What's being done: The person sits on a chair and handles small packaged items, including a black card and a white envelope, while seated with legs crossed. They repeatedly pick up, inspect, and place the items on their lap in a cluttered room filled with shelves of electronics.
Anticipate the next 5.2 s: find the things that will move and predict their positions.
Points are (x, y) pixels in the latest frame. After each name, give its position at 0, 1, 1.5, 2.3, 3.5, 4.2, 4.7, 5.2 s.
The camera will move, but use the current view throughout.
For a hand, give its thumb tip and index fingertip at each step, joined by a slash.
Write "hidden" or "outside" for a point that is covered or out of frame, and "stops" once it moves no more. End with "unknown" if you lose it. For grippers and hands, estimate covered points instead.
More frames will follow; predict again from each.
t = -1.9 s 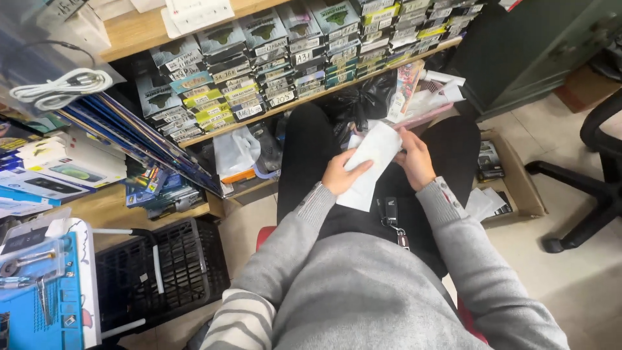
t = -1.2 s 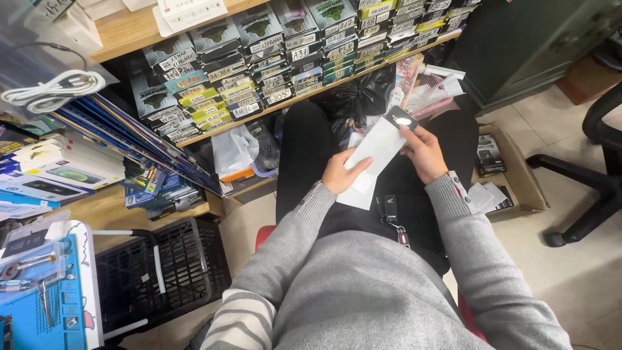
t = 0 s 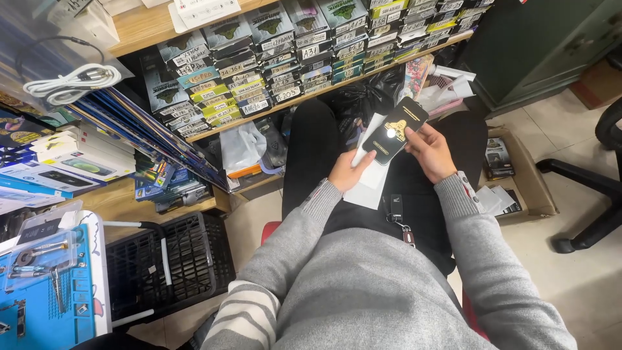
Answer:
white paper envelope: (369, 167) (360, 158) (369, 163) (363, 159) (365, 161) stops
black card with gold logo: (395, 130) (370, 117) (391, 127) (381, 123) (386, 124) (388, 127) (395, 132) (390, 130)
left hand: (377, 150)/(372, 162) (361, 143)/(361, 156) (378, 149)/(373, 162) (367, 147)/(365, 160) (371, 145)/(368, 158) (374, 149)/(370, 161) stops
right hand: (406, 128)/(404, 123) (370, 154)/(358, 138) (418, 121)/(402, 113) (376, 156)/(365, 145) (387, 145)/(372, 138) (385, 145)/(379, 124) (410, 124)/(400, 112) (387, 139)/(388, 112)

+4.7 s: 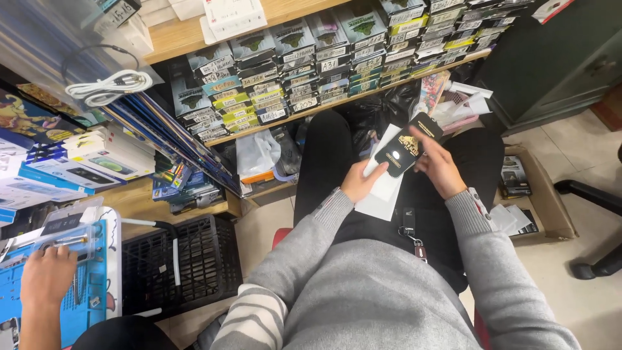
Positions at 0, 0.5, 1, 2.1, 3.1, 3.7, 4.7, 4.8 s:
white paper envelope: (382, 176) (380, 175) (381, 171) (373, 166) (381, 173) stops
black card with gold logo: (408, 145) (404, 143) (403, 136) (388, 129) (404, 142) (404, 139) stops
left hand: (392, 162)/(387, 175) (388, 162)/(384, 172) (386, 159)/(383, 169) (376, 152)/(374, 165) (390, 160)/(385, 175) (387, 160)/(383, 172) stops
right hand: (424, 138)/(414, 125) (400, 151)/(402, 125) (407, 146)/(390, 143) (385, 173)/(373, 157) (418, 144)/(427, 118) (398, 156)/(386, 146) (382, 171)/(374, 150) (386, 165)/(375, 150)

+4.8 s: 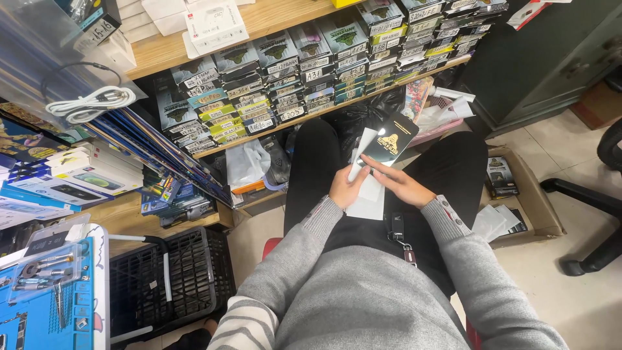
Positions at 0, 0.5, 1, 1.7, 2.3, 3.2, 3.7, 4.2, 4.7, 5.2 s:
right hand: (373, 171)/(362, 156) (422, 137)/(420, 120) (379, 166)/(375, 139) (419, 140)/(408, 127) (406, 149)/(407, 127) (413, 140)/(407, 122) (395, 152)/(395, 128) (386, 158)/(372, 150) (416, 139)/(423, 118) (376, 170)/(371, 145)

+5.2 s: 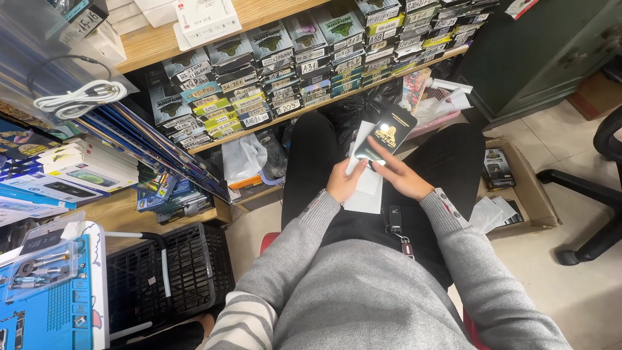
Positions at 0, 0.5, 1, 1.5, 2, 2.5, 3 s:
right hand: (374, 163)/(369, 137) (394, 144)/(378, 136) (404, 135)/(406, 113) (373, 162)/(360, 148) (398, 144)/(380, 141) (418, 129)/(425, 107) (376, 167)/(364, 147)

